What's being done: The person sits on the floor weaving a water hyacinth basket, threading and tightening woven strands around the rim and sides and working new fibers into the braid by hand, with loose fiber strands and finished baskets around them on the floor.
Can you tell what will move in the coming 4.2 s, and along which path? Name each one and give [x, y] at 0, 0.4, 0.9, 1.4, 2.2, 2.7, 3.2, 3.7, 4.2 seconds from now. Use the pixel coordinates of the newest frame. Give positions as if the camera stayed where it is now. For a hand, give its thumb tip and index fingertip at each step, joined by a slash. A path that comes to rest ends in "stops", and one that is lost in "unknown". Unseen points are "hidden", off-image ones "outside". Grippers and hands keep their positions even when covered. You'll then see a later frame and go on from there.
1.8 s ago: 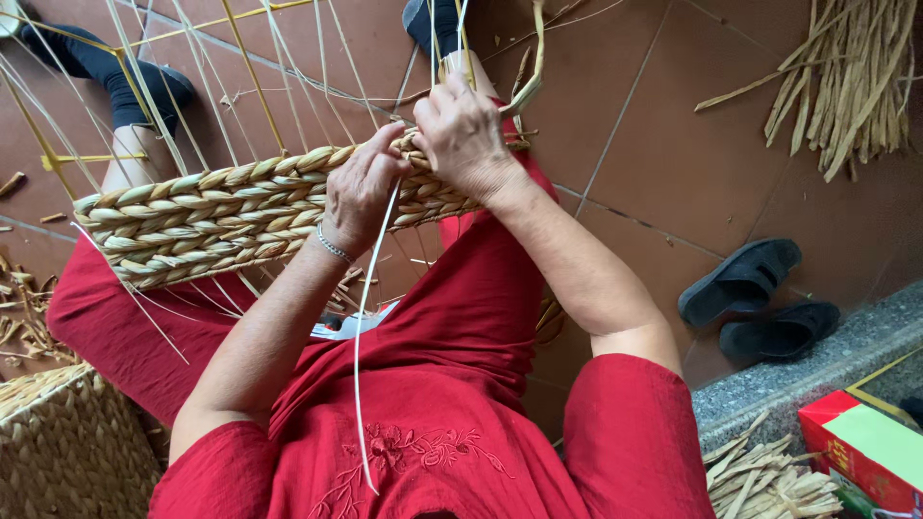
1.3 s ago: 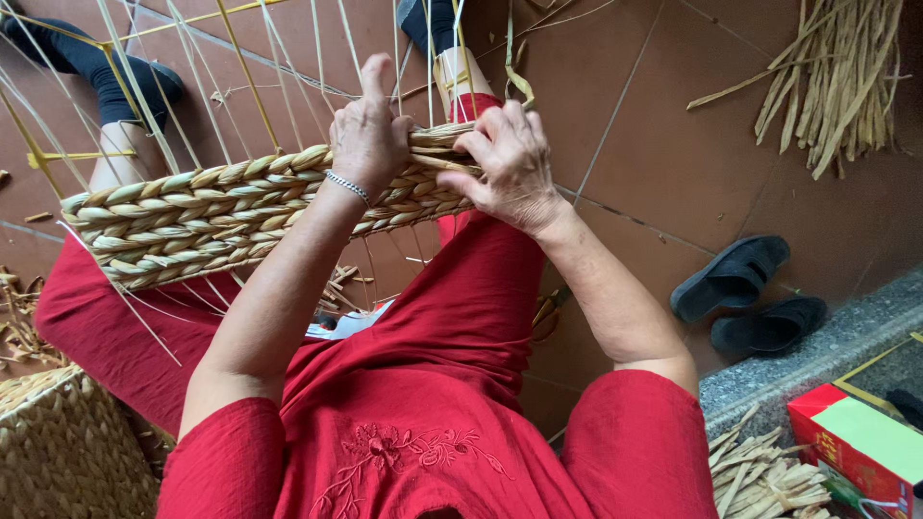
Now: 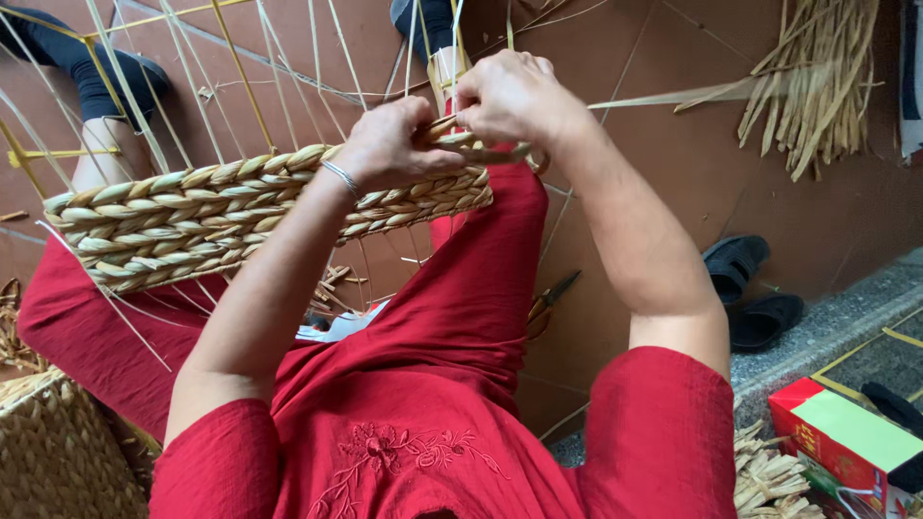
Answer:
left hand: [446, 163]/[418, 139] [422, 142]/[421, 135] [416, 106]/[412, 87] [425, 81]/[405, 100] [412, 124]/[405, 94] [421, 126]/[416, 68] [432, 138]/[448, 121] [467, 114]/[447, 111] [435, 131]/[424, 126]
right hand: [470, 116]/[473, 118] [447, 126]/[465, 117] [490, 135]/[497, 125] [554, 138]/[554, 134] [604, 157]/[614, 148] [522, 193]/[528, 180] [517, 67]/[512, 44] [537, 82]/[544, 78] [454, 121]/[485, 111]

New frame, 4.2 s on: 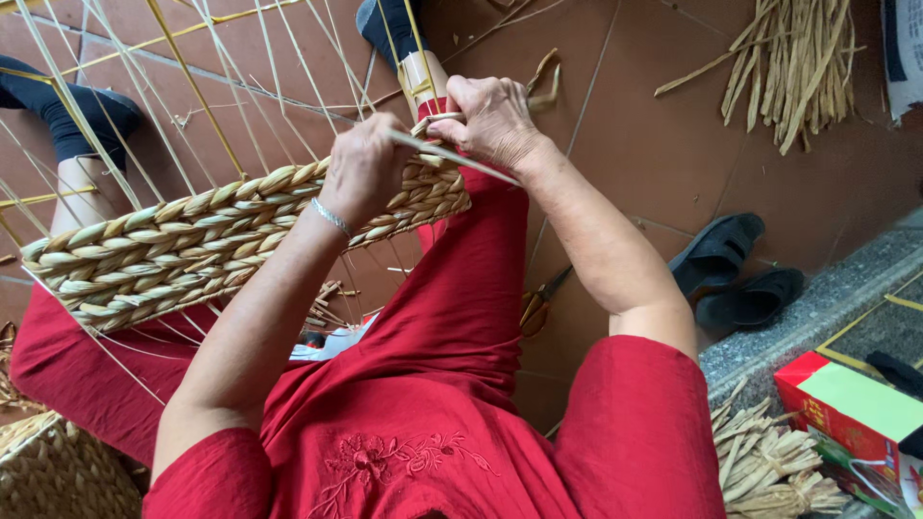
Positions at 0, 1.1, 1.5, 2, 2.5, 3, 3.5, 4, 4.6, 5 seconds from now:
partly woven water hyacinth basket on yellow wire frame: [231, 228] [232, 230] [233, 227] [233, 226] [235, 226] [236, 225] [239, 216] [228, 239] [234, 260] [232, 221]
long thin pale cane strip: [531, 14] [531, 14] [531, 14] [531, 14] [531, 14] [531, 14] [531, 14] [531, 14] [523, 30] [708, 83]
left hand: [411, 139]/[399, 135] [401, 127]/[399, 107] [440, 134]/[431, 129] [429, 124]/[425, 111] [455, 139]/[432, 138] [209, 240]/[207, 230] [238, 244]/[242, 234] [219, 278]/[218, 269] [222, 286]/[217, 286] [213, 259]/[214, 256]
right hand: [429, 126]/[460, 114] [504, 169]/[505, 159] [470, 71]/[458, 46] [426, 120]/[422, 104] [432, 80]/[437, 74] [471, 61]/[459, 74] [590, 78]/[583, 83] [509, 38]/[504, 46] [485, 33]/[490, 36] [707, 60]/[699, 68]

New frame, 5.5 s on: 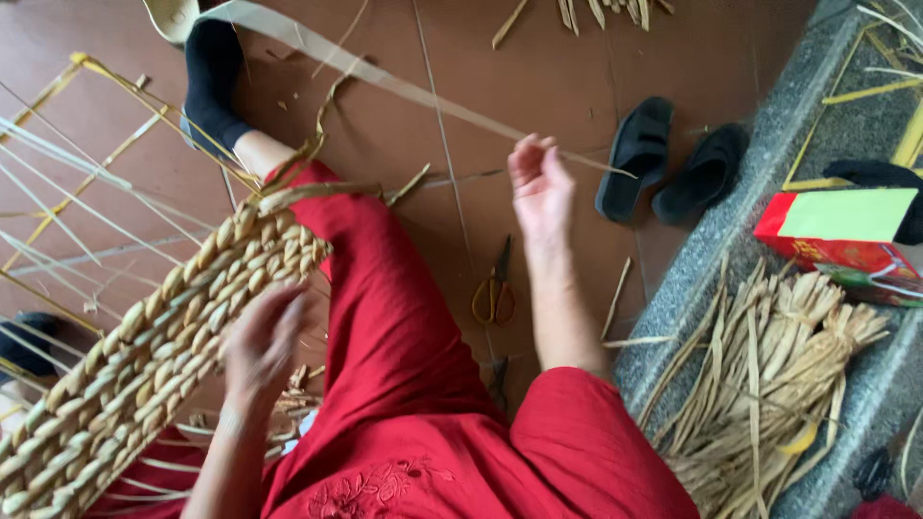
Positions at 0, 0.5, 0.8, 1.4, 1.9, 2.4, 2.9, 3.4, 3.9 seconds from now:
partly woven water hyacinth basket on yellow wire frame: [151, 339] [138, 363] [138, 363] [141, 367] [136, 371] [147, 361] stops
long thin pale cane strip: [425, 99] [254, 201] [236, 189] [469, 142] [355, 162] [264, 187] [304, 213] [287, 210] [282, 202]
left hand: [297, 305]/[299, 289] [242, 190]/[264, 196] [196, 173]/[218, 162] [343, 174]/[338, 157] [287, 162]/[300, 129] [264, 137]/[268, 129] [294, 173]/[287, 150] [248, 178]/[242, 171] [242, 236]/[245, 222]
right hand: [557, 141]/[548, 134] [420, 249]/[410, 242] [413, 258]/[400, 238] [462, 168]/[456, 152] [360, 177]/[353, 162] [286, 197]/[277, 187] [287, 199]/[278, 189] [280, 186]/[273, 190] [255, 164]/[259, 174]

